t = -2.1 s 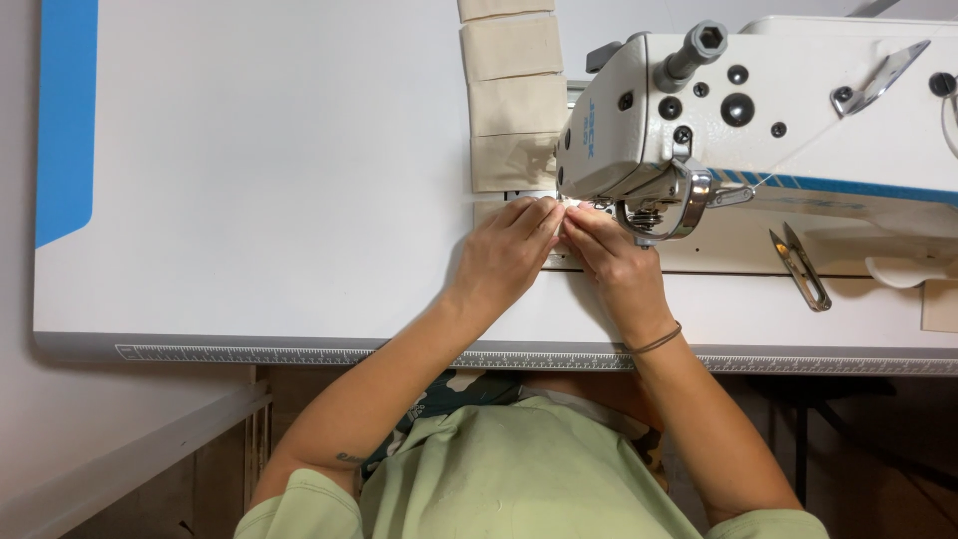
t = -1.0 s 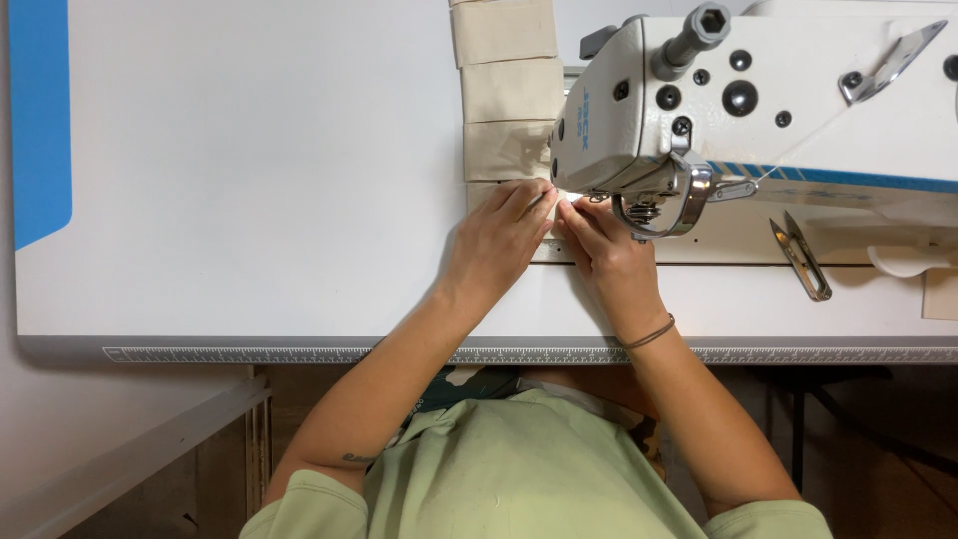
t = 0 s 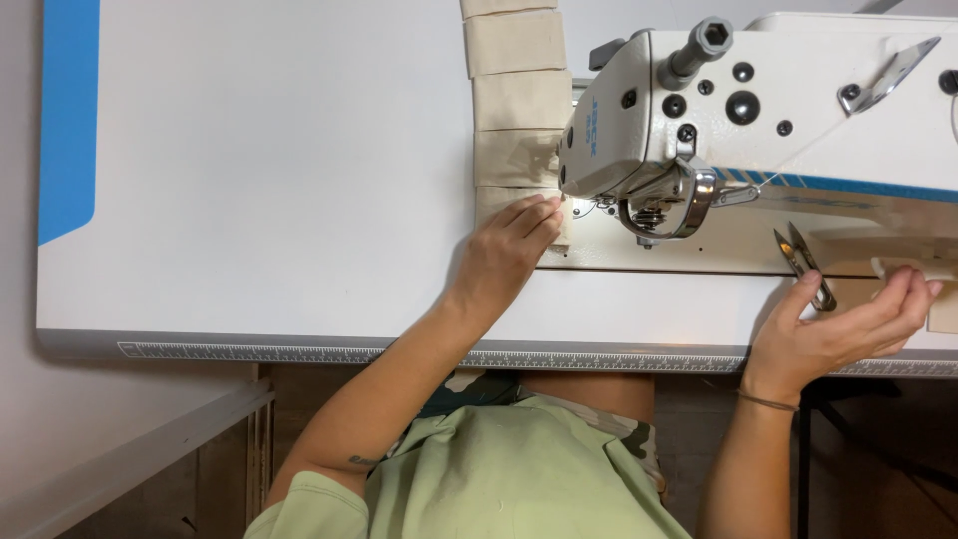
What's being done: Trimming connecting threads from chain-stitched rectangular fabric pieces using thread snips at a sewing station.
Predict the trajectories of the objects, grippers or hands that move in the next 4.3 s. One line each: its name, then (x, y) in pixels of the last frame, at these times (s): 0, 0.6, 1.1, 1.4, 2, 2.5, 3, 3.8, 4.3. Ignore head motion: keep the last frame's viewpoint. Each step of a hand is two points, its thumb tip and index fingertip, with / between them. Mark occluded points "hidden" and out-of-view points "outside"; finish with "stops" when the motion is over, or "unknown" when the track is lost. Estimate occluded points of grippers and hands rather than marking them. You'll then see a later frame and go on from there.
folded cream fabric rectangle: (518, 216) (519, 213) (518, 208) (520, 204) (518, 207) (518, 199) (517, 187) (515, 171) (516, 159)
folded cream fabric rectangle: (518, 159) (518, 159) (518, 159) (518, 159) (518, 159) (518, 159) (523, 130) (522, 112) (524, 102)
folded cream fabric rectangle: (521, 100) (521, 100) (521, 100) (521, 100) (521, 100) (521, 100) (524, 74) (523, 58) (523, 48)
left hand: (537, 228)/(556, 216) (553, 225)/(558, 212) (551, 223)/(558, 208) (550, 221)/(559, 203) (539, 222)/(557, 214) (546, 217)/(556, 199) (541, 206)/(551, 194) (547, 185)/(548, 184) (546, 185)/(544, 188)
right hand: (821, 271)/(904, 270) (823, 271)/(895, 265) (823, 272)/(890, 262) (831, 275)/(885, 264) (827, 275)/(891, 264) (826, 276)/(888, 264) (824, 275)/(887, 263) (825, 273)/(886, 261) (840, 280)/(841, 262)

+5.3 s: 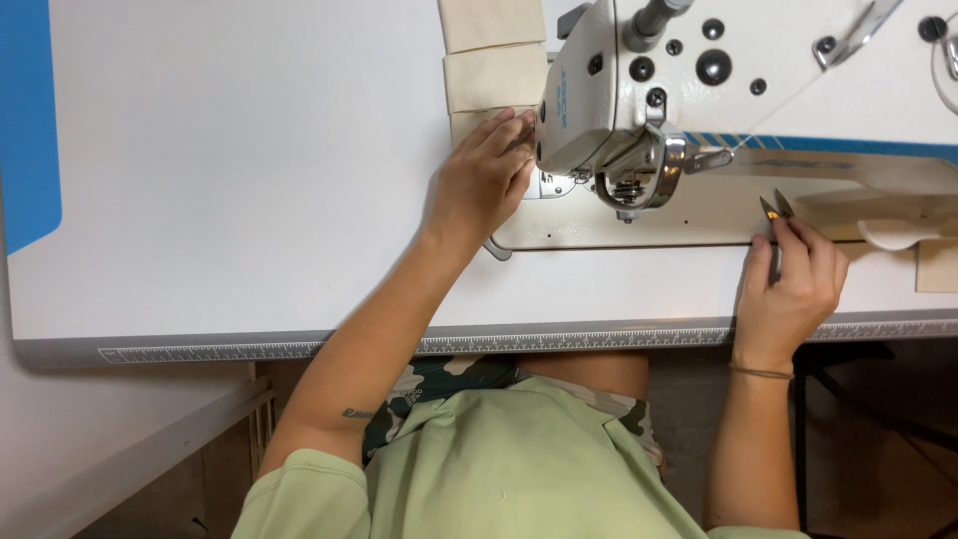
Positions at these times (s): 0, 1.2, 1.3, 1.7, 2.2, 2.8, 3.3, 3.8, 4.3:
metal thread snips: (781, 234) (515, 279) (500, 292) (513, 349) (525, 347) (523, 340) (523, 341) (527, 339) (552, 316)
folded cream fabric rectangle: (491, 138) (406, 229) (403, 235) (439, 323) (466, 390) (463, 383) (456, 383) stops
folded cream fabric rectangle: (495, 78) (385, 153) (391, 161) (398, 263) (417, 309) (421, 301) stops
folded cream fabric rectangle: (493, 22) (390, 86) (396, 91) (393, 198) (403, 243) stops
folded cream fabric rectangle: hidden (403, 12) (409, 19) (396, 129) (403, 173) stops
folded cream fabric rectangle: hidden outside outside (402, 57) (406, 104) stops
folded cream fabric rectangle: hidden hidden hidden outside (404, 41) stops
left hand: (526, 156)/(527, 156) (430, 233)/(425, 258) (425, 252)/(415, 273) (461, 336)/(444, 349) (485, 358)/(475, 357) (487, 350)/(476, 351) (483, 350)/(476, 352) (482, 350)/(473, 354) (476, 356)/(470, 359)
right hand: (769, 234)/(774, 222) (530, 262)/(499, 291) (507, 279)/(486, 307) (514, 331)/(501, 359) (530, 337)/(526, 371) (530, 333)/(533, 369) (525, 351)/(532, 369) (531, 343)/(540, 358) (533, 336)/(547, 335)

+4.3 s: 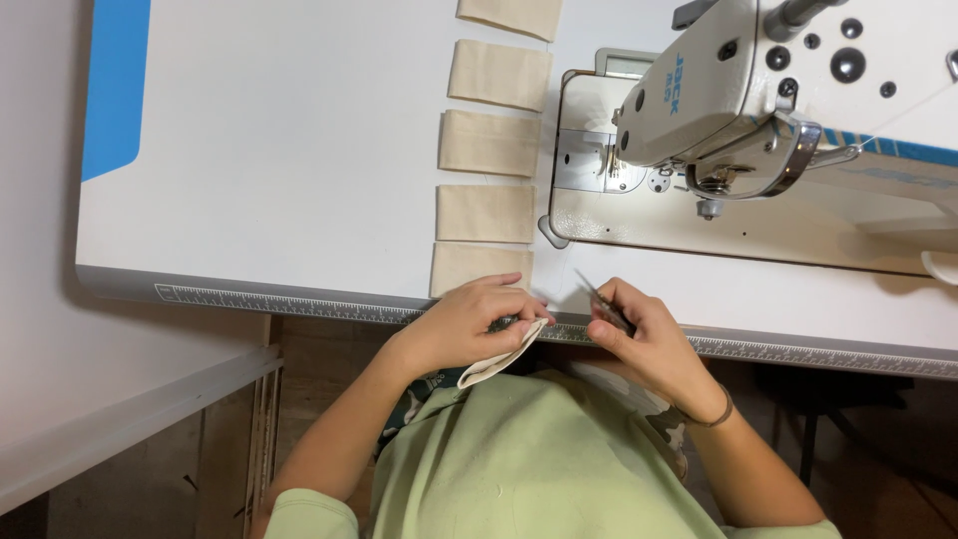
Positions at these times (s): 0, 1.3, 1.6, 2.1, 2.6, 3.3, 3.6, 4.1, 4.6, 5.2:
metal thread snips: (606, 304) (606, 242) (612, 244) (574, 204) (518, 245) (510, 243) (514, 246) (540, 233) (530, 311) (528, 256)
folded cream fabric rectangle: (501, 356) (488, 295) (454, 232) (459, 173) (409, 196) (403, 208) (406, 210) (422, 226) (315, 164) (315, 164)
folded cream fabric rectangle: (481, 269) (522, 233) (507, 227) (518, 190) (493, 196) (487, 220) (490, 221) (497, 233) (476, 238) (420, 216)
folded cream fabric rectangle: (484, 213) (550, 168) (539, 183) hidden hidden hidden hidden hidden (528, 194) (503, 168)
folded cream fabric rectangle: (488, 142) (551, 128) (537, 131) (539, 136) (484, 121) (452, 163) (455, 161) (455, 172) stops
folded cream fabric rectangle: (498, 75) (534, 86) (533, 68) (533, 68) (502, 58) (448, 112) (443, 98) stops
folded cream fabric rectangle: (509, 15) (518, 17) (517, 4) (517, 4) outside (465, 45) (460, 29) stops
left hand: (533, 331)/(524, 334) (487, 299)/(494, 286) (446, 227)/(467, 203) (471, 181)/(476, 184) (400, 188)/(445, 204) (401, 214)/(444, 244) (404, 215)/(442, 243) (409, 202)/(460, 228) (404, 205)/(393, 234) (406, 189)/(471, 185)
right hand: (586, 321)/(596, 324) (595, 238)/(595, 184) (603, 240)/(581, 221) (557, 185)/(534, 170) (534, 240)/(516, 280) (526, 242)/(515, 277) (528, 245)/(518, 278) (507, 236)/(514, 218) (516, 266)/(510, 261) (548, 252)/(527, 295)

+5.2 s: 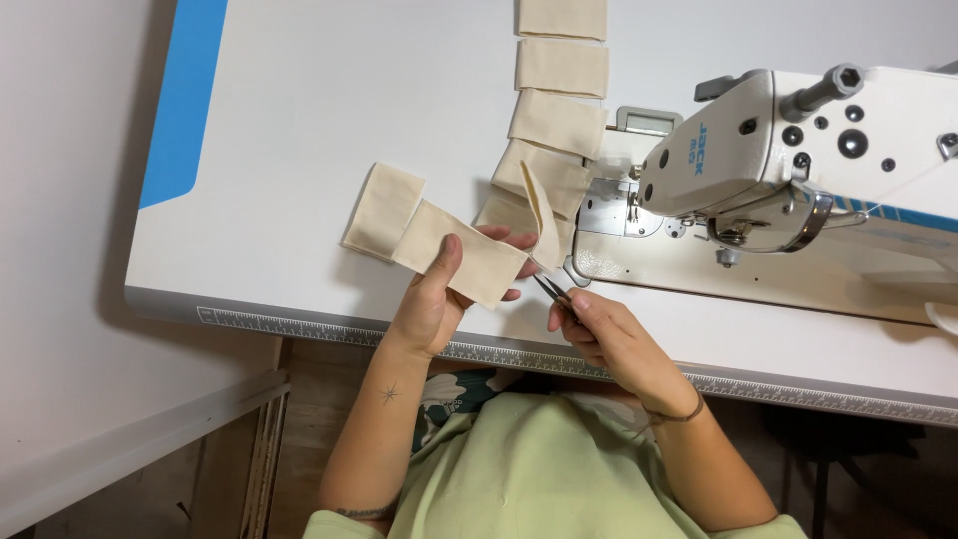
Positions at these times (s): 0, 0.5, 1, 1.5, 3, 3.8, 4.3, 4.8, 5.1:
metal thread snips: (558, 295) (564, 292) (570, 292) (624, 277) (553, 282) (554, 265) (534, 314) (560, 280) (557, 280)
folded cream fabric rectangle: (461, 255) (479, 276) (483, 288) (496, 316) (405, 220) stops
folded cream fabric rectangle: (540, 214) (593, 216) (620, 234) (584, 255) (502, 315) (499, 291) (379, 239) stops
folded cream fabric rectangle: (518, 222) (519, 209) (526, 228) (510, 231) (495, 243) (499, 253) (500, 292) (503, 311) (503, 311)
folded cream fabric rectangle: (543, 175) (543, 175) (543, 175) (543, 175) (543, 175) (543, 175) (497, 210) (498, 244) (497, 246)
folded cream fabric rectangle: (558, 123) (558, 123) (558, 123) (558, 123) (558, 123) (558, 123) (512, 147) (504, 174) (505, 175)
folded cream fabric rectangle: (563, 67) (563, 67) (563, 67) (563, 67) (563, 67) (563, 67) (527, 85) (518, 110) (518, 111)
folded cream fabric rectangle: (563, 16) (563, 16) (563, 16) (563, 16) (563, 16) (563, 16) (544, 29) (532, 52) (533, 53)
left hand: (454, 232)/(510, 228) (464, 250)/(518, 262) (473, 260)/(523, 296) (510, 305)/(554, 327) (526, 295)/(504, 292) (505, 276)/(497, 276) (531, 264)/(540, 232) (548, 312)/(545, 242) (550, 313)/(544, 243)
right hand: (578, 292)/(556, 331) (580, 288)/(563, 326) (581, 290)/(570, 327) (590, 266)/(614, 292) (560, 267)/(560, 307) (546, 274)/(538, 247) (538, 325)/(519, 300) (565, 267)/(577, 302) (564, 273)/(580, 301)

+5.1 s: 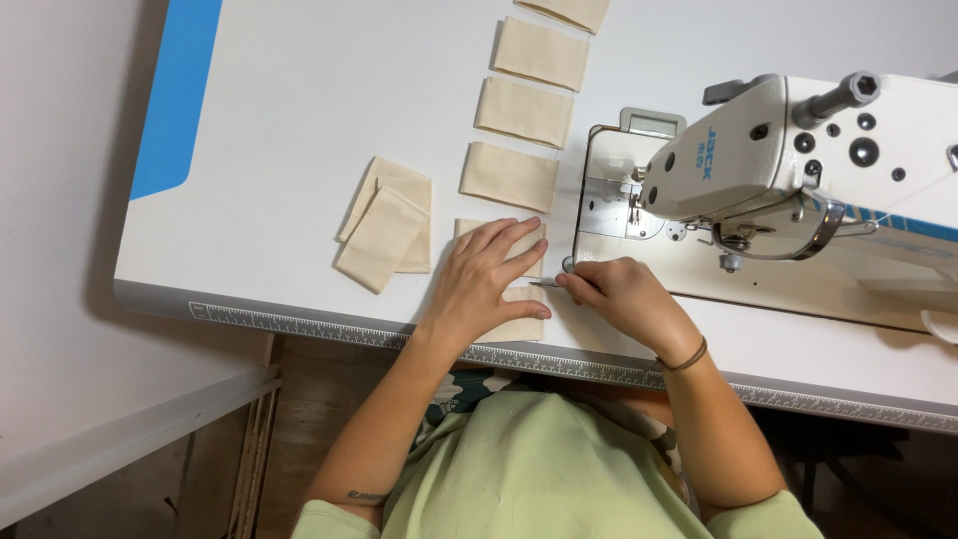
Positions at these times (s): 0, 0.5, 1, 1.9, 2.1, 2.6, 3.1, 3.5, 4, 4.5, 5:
metal thread snips: (558, 283) (559, 284) (571, 251) (563, 248) (588, 229) (555, 240) (545, 251) (520, 299) (564, 265) (548, 258) (557, 252)
folded cream fabric rectangle: (504, 314) (504, 314) (504, 323) (504, 327) (504, 327) (500, 327) (479, 289) hidden hidden hidden hidden
folded cream fabric rectangle: (500, 249) (500, 249) (501, 268) (503, 275) (501, 269) (496, 277) (471, 273) (360, 190) (349, 186) stops
folded cream fabric rectangle: (509, 177) (509, 177) (509, 193) (509, 206) (509, 215) (512, 223) (517, 226) (487, 261) (485, 291) stops
folded cream fabric rectangle: (524, 112) (524, 112) (523, 128) (524, 139) (526, 143) (526, 143) (526, 143) (514, 181) (488, 217) stops
folded cream fabric rectangle: (540, 54) (540, 54) (539, 69) (539, 79) (542, 82) (542, 82) (542, 82) (534, 126) (521, 148) stops
folded cream fabric rectangle: (566, 10) (566, 10) (557, 17) (556, 24) (559, 21) (559, 21) (559, 21) (553, 66) (545, 95) stops
folded cream fabric rectangle: hidden hidden hidden hidden hidden outside outside (573, 3) (568, 39) stops
left hand: (552, 317)/(547, 246) (551, 318)/(548, 246) (550, 328)/(544, 275) (551, 338)/(548, 281) (551, 327)/(540, 279) (523, 347)/(526, 286) (492, 308)/(486, 294) (455, 216)/(422, 150) (538, 299)/(524, 220) (539, 300)/(523, 219) (540, 304)/(515, 223)
right hand: (566, 276)/(581, 305) (567, 276)/(579, 309) (580, 235)/(587, 280) (570, 236)/(578, 278) (558, 251)/(577, 243) (556, 250)/(540, 219) (555, 261)/(540, 236) (525, 300)/(511, 282) (572, 245)/(572, 283) (552, 244)/(561, 282) (556, 233)/(557, 271)

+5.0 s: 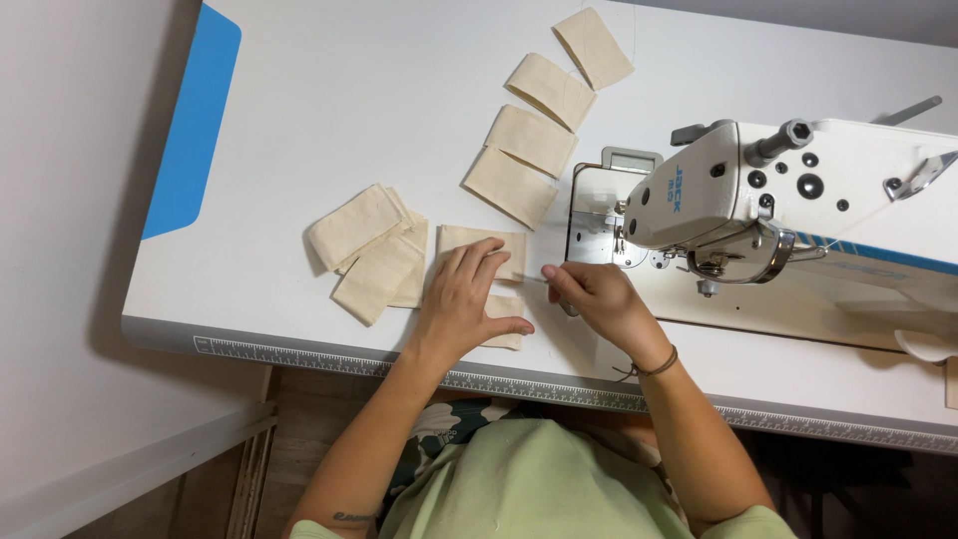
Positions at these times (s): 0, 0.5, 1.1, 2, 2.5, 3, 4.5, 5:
metal thread snips: (548, 281) (521, 292) (542, 286) (548, 267) (523, 290) (563, 284) (530, 310) (556, 273)
folded cream fabric rectangle: (481, 322) (409, 278) (371, 262) (371, 262) hidden hidden hidden hidden
folded cream fabric rectangle: (481, 255) (482, 271) (480, 309) (482, 321) (383, 254) (375, 255) hidden hidden
folded cream fabric rectangle: (510, 187) (500, 203) (486, 237) (486, 252) (487, 285) (495, 287) (380, 239) (381, 257)
folded cream fabric rectangle: (531, 141) (527, 150) (514, 180) (511, 184) (515, 227) (513, 225) (485, 278) (489, 284)
folded cream fabric rectangle: (549, 91) (551, 100) (544, 132) (545, 135) (532, 179) (530, 180) (512, 214) (503, 218)
folded cream fabric rectangle: (593, 48) (594, 56) (592, 93) (591, 95) (566, 122) (564, 121) (556, 173) (556, 171)
left hand: (534, 332)/(507, 256) (449, 264)/(397, 272) (524, 326)/(509, 258) (525, 340)/(504, 277) (399, 224)/(364, 207) (543, 319)/(541, 255) (436, 249)/(421, 213) (534, 308)/(526, 247)
right hand: (546, 264)/(549, 300) (536, 303)/(514, 274) (556, 276)/(561, 310) (547, 262)/(549, 281) (522, 300)/(520, 265) (581, 276)/(584, 309) (523, 318)/(514, 289) (570, 260)/(576, 298)

